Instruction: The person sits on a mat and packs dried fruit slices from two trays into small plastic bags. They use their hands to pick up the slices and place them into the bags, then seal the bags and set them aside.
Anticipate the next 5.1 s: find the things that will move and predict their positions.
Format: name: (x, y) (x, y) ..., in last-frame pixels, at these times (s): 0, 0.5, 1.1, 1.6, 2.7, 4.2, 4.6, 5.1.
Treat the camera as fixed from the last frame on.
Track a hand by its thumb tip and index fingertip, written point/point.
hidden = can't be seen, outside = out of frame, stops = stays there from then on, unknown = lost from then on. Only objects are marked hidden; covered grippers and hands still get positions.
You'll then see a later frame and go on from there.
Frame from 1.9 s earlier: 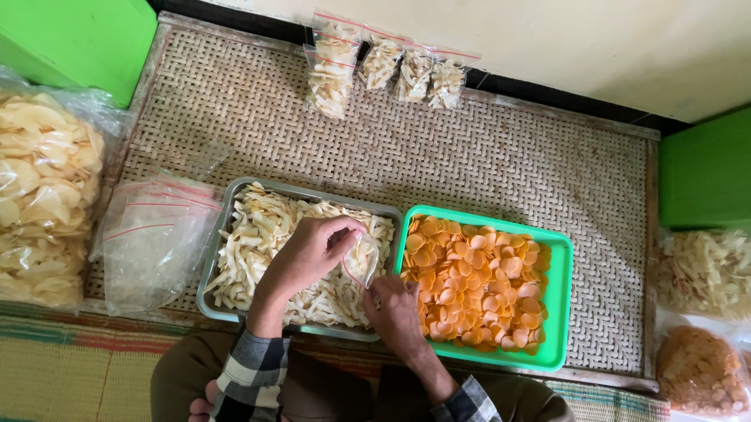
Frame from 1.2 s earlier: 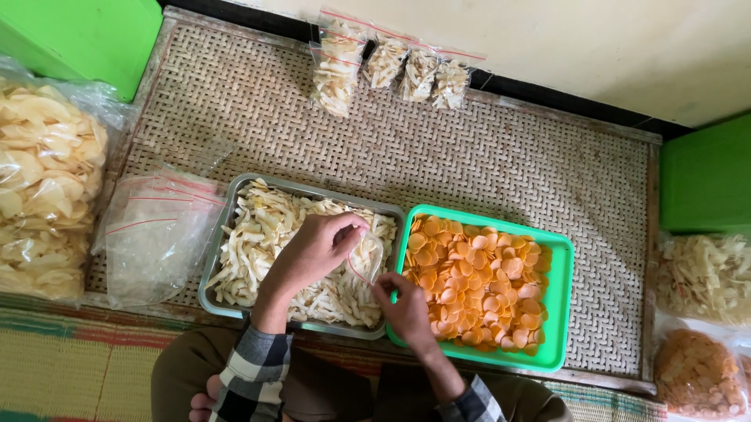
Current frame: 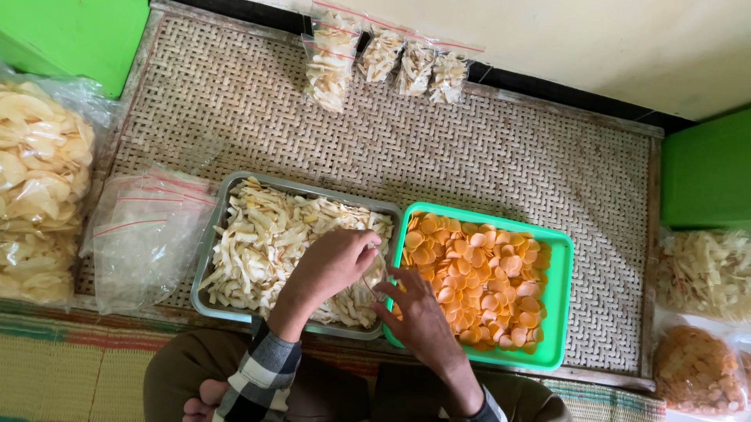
small clear zip bag of pale slices: (372, 277) (359, 269) (355, 260) (356, 256) (355, 261) (355, 256) (355, 257) (366, 265)
left hand: (376, 254)/(375, 254) (355, 252)/(361, 243) (357, 241)/(364, 234) (356, 235)/(363, 230) (360, 237)/(366, 240) (351, 234)/(352, 240) (355, 235)/(360, 243) (374, 246)/(372, 246)
right hand: (372, 309)/(373, 288) (385, 271)/(389, 261) (348, 287)/(367, 276) (343, 293)/(340, 281) (369, 283)/(371, 279) (375, 277)/(376, 265) (376, 282)/(375, 282) (370, 277)/(380, 275)

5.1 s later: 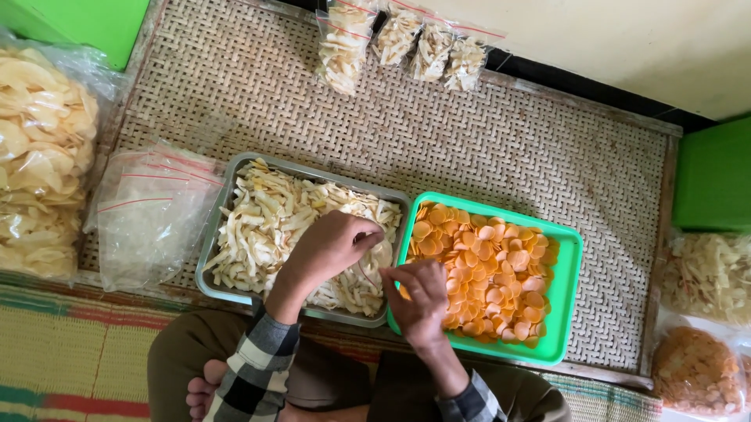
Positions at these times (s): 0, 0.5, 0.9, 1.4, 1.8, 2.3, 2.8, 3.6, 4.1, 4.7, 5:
small clear zip bag of pale slices: (374, 260) (366, 252) (352, 244) (351, 235) (359, 245) (384, 263) (382, 257) (369, 235) (370, 240) (375, 257) (377, 261)
left hand: (384, 241)/(381, 240) (364, 225)/(363, 231) (355, 220)/(351, 224) (350, 214)/(350, 213) (357, 219)/(360, 215) (394, 252)/(389, 254) (385, 238)/(378, 246) (360, 219)/(371, 220) (365, 223)/(373, 225) (375, 242)/(381, 240) (379, 242)/(382, 245)
right hand: (377, 272)/(389, 271) (412, 256)/(403, 249) (358, 281)/(363, 264) (371, 269)/(367, 269) (403, 262)/(402, 257) (387, 273)/(394, 269) (370, 299)/(376, 260) (362, 278)/(363, 265) (353, 273)/(364, 263) (422, 271)/(423, 262) (383, 265)/(383, 264)

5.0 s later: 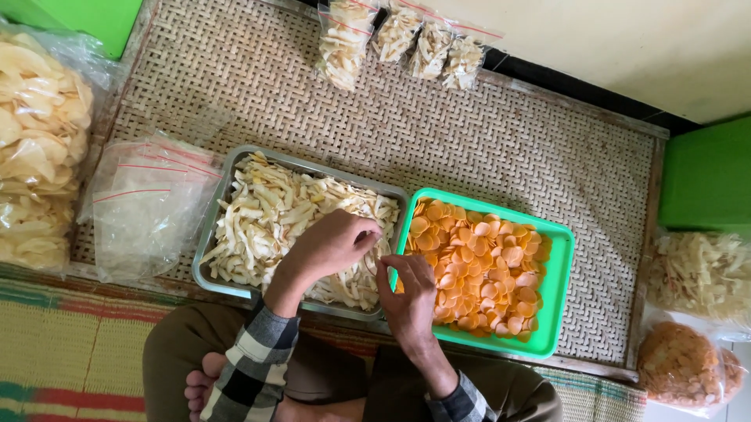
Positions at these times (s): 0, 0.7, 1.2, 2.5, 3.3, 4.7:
small clear zip bag of pale slices: (375, 257) (360, 238) (360, 238) (368, 236) (368, 243) (363, 240)
left hand: (377, 238)/(380, 241) (357, 215)/(362, 214) (360, 217)/(365, 214) (371, 212)/(366, 219) (369, 217)/(368, 220) (363, 215)/(362, 221)
right hand: (381, 261)/(381, 260) (369, 281)/(377, 263) (372, 268)/(374, 267) (373, 276)/(377, 276) (387, 257)/(388, 257) (365, 278)/(368, 281)

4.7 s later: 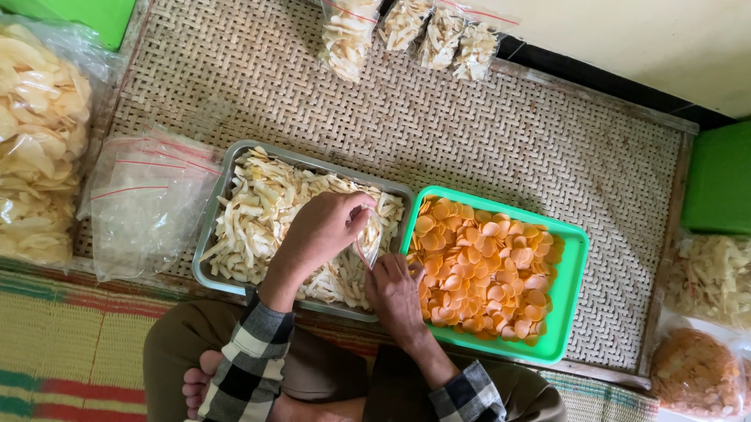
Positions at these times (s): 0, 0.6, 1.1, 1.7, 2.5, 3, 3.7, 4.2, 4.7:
small clear zip bag of pale slices: (368, 239) (385, 253) (385, 252) (367, 245) (371, 246) (369, 246) (365, 243) (366, 244) (370, 248)
left hand: (369, 213)/(368, 219) (389, 229)/(389, 232) (383, 232)/(384, 234) (359, 225)/(365, 224) (370, 225)/(373, 227) (368, 222)/(373, 223) (364, 215)/(369, 220) (366, 217)/(369, 221) (373, 223)/(373, 224)
right hand: (371, 275)/(374, 278) (408, 263)/(409, 271) (401, 258)/(400, 255) (373, 272)/(384, 247) (373, 278)/(383, 264) (378, 275)/(384, 277) (380, 281)/(382, 283) (365, 300)/(369, 286) (388, 284)/(397, 263)

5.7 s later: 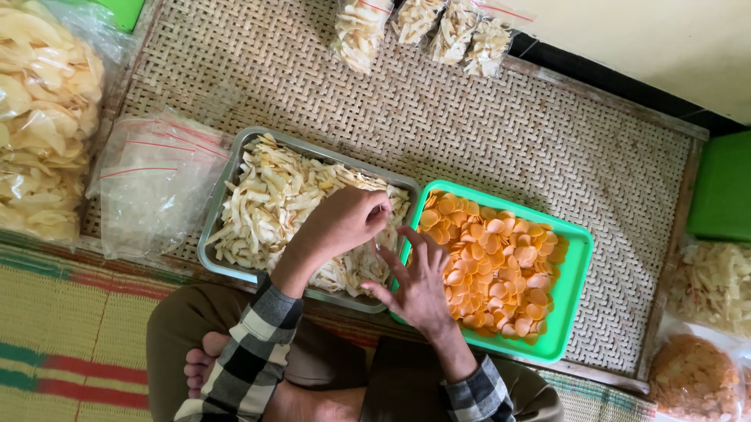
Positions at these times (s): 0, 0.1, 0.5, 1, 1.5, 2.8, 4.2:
left hand: (388, 212)/(380, 223) (385, 211)/(380, 216) (373, 205)/(378, 206) (380, 207)/(378, 211) (381, 205)/(377, 215) (381, 209)/(381, 216) (391, 214)/(391, 218)
right hand: (361, 276)/(383, 248) (360, 277)/(377, 247) (383, 258)/(386, 258) (338, 278)/(344, 272) (357, 291)/(366, 291) (373, 256)/(378, 234) (369, 271)/(377, 250)

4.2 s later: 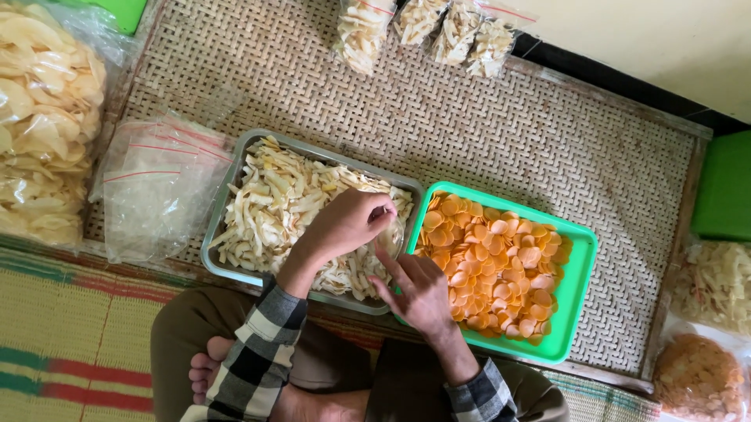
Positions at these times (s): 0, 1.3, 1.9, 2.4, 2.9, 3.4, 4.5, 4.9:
small clear zip bag of pale slices: (386, 239) (381, 235) (382, 236) (387, 235) (395, 243) (391, 242) (397, 261) (402, 258)
pale dried fruit strip: hidden hidden hidden (387, 280) (406, 236) hidden hidden hidden
left hand: (392, 219)/(392, 222) (377, 210)/(381, 215) (383, 213)/(385, 215) (386, 215)/(392, 217) (397, 224)/(403, 222) (392, 221)/(397, 221) (403, 249)/(400, 244) (400, 255)/(401, 249)
right hand: (370, 276)/(379, 255) (359, 275)/(362, 270) (347, 276)/(351, 275) (390, 268)/(390, 262) (411, 243)/(411, 242) (388, 261)/(395, 248) (427, 248)/(436, 244) (400, 275)/(422, 237)

